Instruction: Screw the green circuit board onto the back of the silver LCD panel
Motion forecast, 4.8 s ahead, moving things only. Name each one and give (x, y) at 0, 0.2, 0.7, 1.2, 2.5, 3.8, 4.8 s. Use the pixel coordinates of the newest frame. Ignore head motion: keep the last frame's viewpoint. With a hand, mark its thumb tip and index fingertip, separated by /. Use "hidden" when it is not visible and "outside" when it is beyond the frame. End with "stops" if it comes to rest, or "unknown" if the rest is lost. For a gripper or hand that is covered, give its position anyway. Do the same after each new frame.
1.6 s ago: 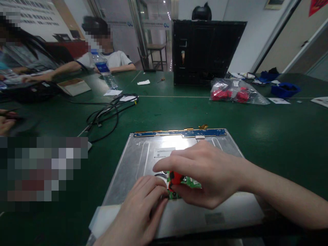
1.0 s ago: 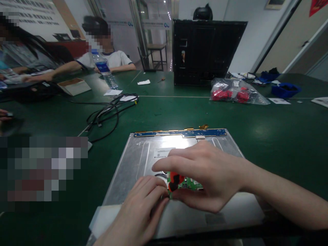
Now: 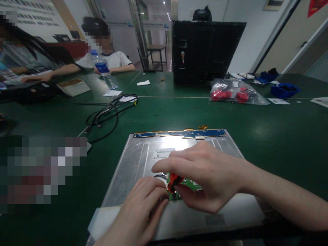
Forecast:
right hand: (183, 191)/(156, 176) (180, 188)/(155, 175) (175, 196)/(161, 179) (177, 191)/(158, 175) (181, 191)/(159, 176) (180, 193)/(158, 175) (178, 186)/(159, 172)

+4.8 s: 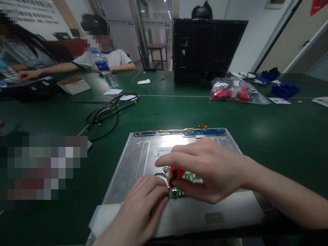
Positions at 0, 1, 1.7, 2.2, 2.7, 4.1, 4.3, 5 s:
right hand: (179, 184)/(160, 169) (177, 188)/(161, 172) (176, 189)/(162, 172) (188, 188)/(160, 172) (173, 189)/(162, 169) (173, 189)/(160, 169) (181, 190)/(160, 172) (174, 189)/(161, 170)

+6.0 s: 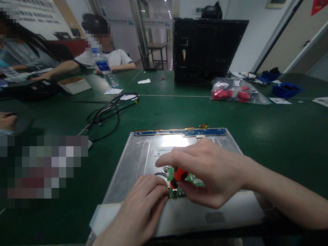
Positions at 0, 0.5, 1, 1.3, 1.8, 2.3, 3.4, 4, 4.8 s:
red and black screwdriver: (178, 176) (174, 179) stops
right hand: (183, 186)/(159, 168) (179, 194)/(159, 173) (174, 192)/(158, 173) (184, 192)/(159, 177) (180, 193)/(153, 174) (173, 194)/(157, 176) (178, 188)/(155, 173) (183, 188)/(158, 173) (181, 188)/(157, 175)

